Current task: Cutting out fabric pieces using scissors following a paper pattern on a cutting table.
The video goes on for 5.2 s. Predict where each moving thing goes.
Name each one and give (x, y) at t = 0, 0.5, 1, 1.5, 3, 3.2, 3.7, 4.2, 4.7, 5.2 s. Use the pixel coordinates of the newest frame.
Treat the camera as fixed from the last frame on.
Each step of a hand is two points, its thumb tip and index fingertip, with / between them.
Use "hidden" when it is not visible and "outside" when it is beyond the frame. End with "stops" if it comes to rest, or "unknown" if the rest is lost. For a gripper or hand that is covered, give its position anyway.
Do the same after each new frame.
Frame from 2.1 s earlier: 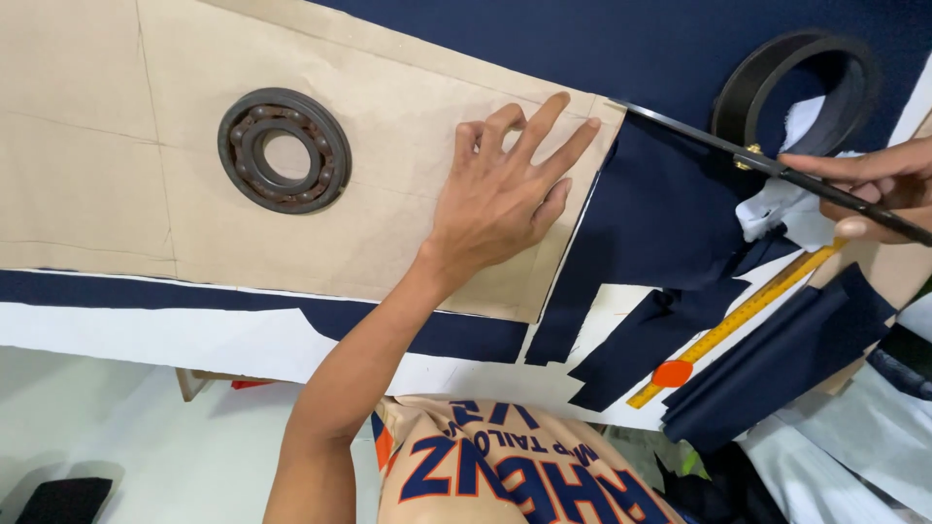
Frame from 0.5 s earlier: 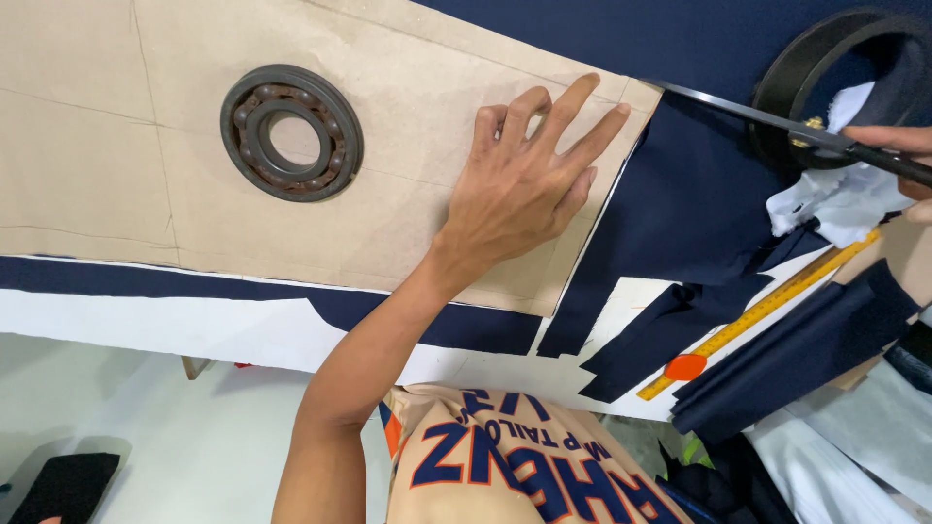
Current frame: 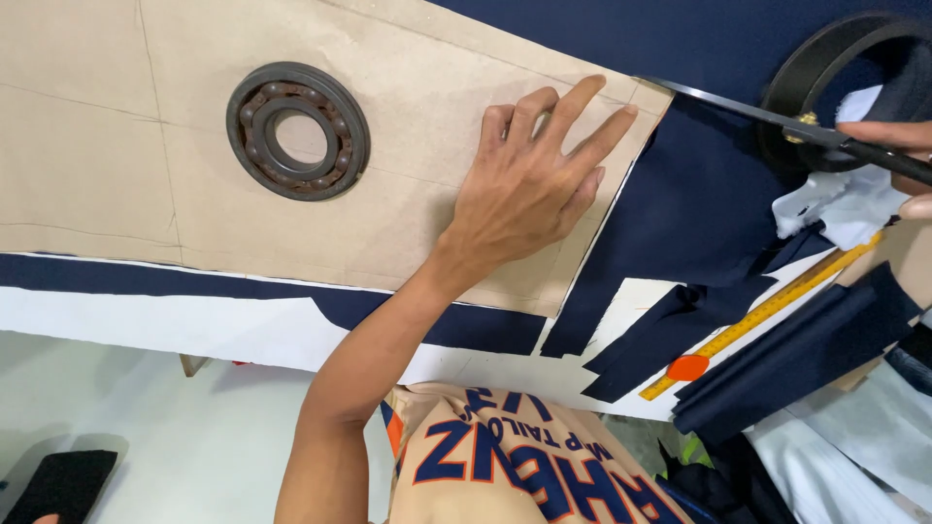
black tailor's scissors with brass pivot: (818, 135) (803, 130) (784, 123) (765, 119) (715, 99) (701, 92) (671, 85) (643, 78) (617, 68) (586, 57)
left hand: (596, 165)/(625, 111) (589, 164)/(596, 129) (566, 150)/(589, 133) (567, 167)/(554, 95) (504, 137)/(517, 95) (509, 138)/(511, 91) (458, 102)/(480, 83) (463, 114)/(424, 51) (453, 132)/(427, 49) (397, 96)/(366, 60)

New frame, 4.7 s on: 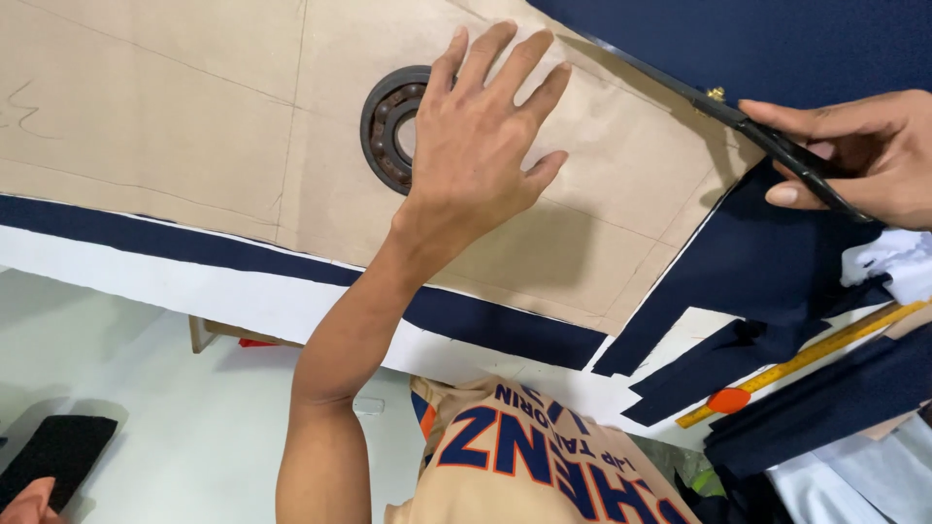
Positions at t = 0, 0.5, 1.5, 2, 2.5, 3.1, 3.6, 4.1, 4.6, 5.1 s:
black tailor's scissors with brass pivot: (724, 112) (698, 98) (655, 76) (628, 62) (596, 51) (568, 31) (535, 25) (503, 17) outside outside
left hand: (562, 152)/(559, 73) (528, 114)/(507, 77) (454, 58)/(443, 36) (391, 35)/(397, 17) (331, 18)/(346, 1) (315, 6)/outside (306, 24)/outside (258, 2)/outside outside outside
right hand: (770, 196)/(748, 100) (744, 185)/(723, 89) (705, 164)/(680, 65) (681, 153)/(655, 52) (653, 142)/(624, 42) (627, 122)/(592, 16) (585, 119)/(557, 11) (551, 116)/(526, 9) (521, 97)/outside (496, 81)/outside

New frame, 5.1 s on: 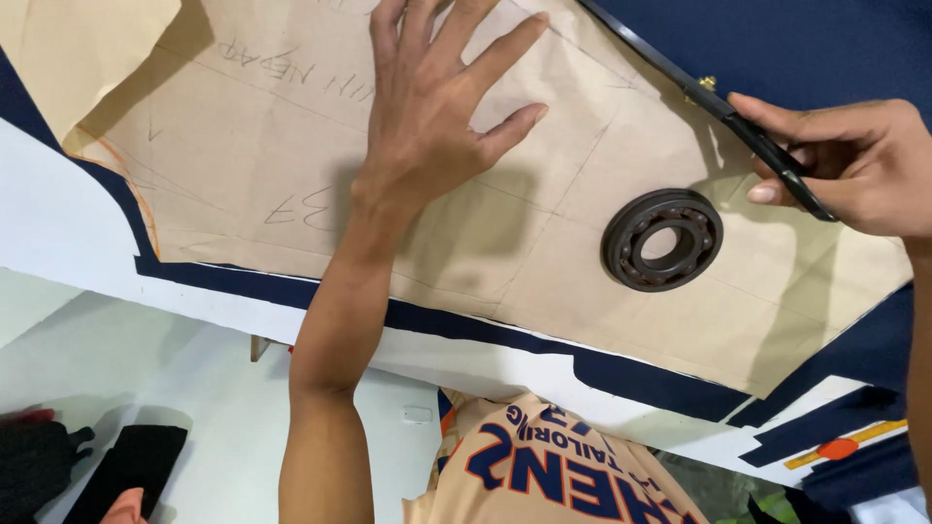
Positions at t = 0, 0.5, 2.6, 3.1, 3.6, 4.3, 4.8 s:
black tailor's scissors with brass pivot: (711, 102) (688, 80) (626, 41) (597, 15) outside outside outside
left hand: (547, 101)/(540, 23) (544, 100)/(536, 25) outside outside outside outside outside
right hand: (750, 195)/(742, 98) (726, 178)/(718, 78) (668, 147)/(662, 47) (637, 125)/(634, 23) (611, 104)/outside (571, 79)/outside (529, 52)/outside

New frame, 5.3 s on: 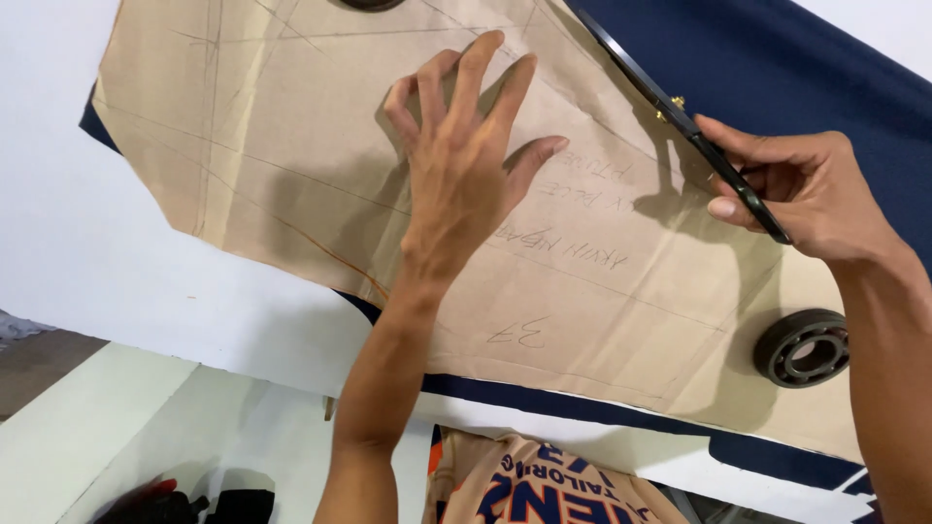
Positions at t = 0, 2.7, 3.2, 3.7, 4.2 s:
black tailor's scissors with brass pivot: (680, 119) (601, 24) outside outside outside
right hand: (712, 210)/(709, 130) (633, 118)/(629, 28) (622, 89)/outside (609, 66)/outside (595, 41)/outside

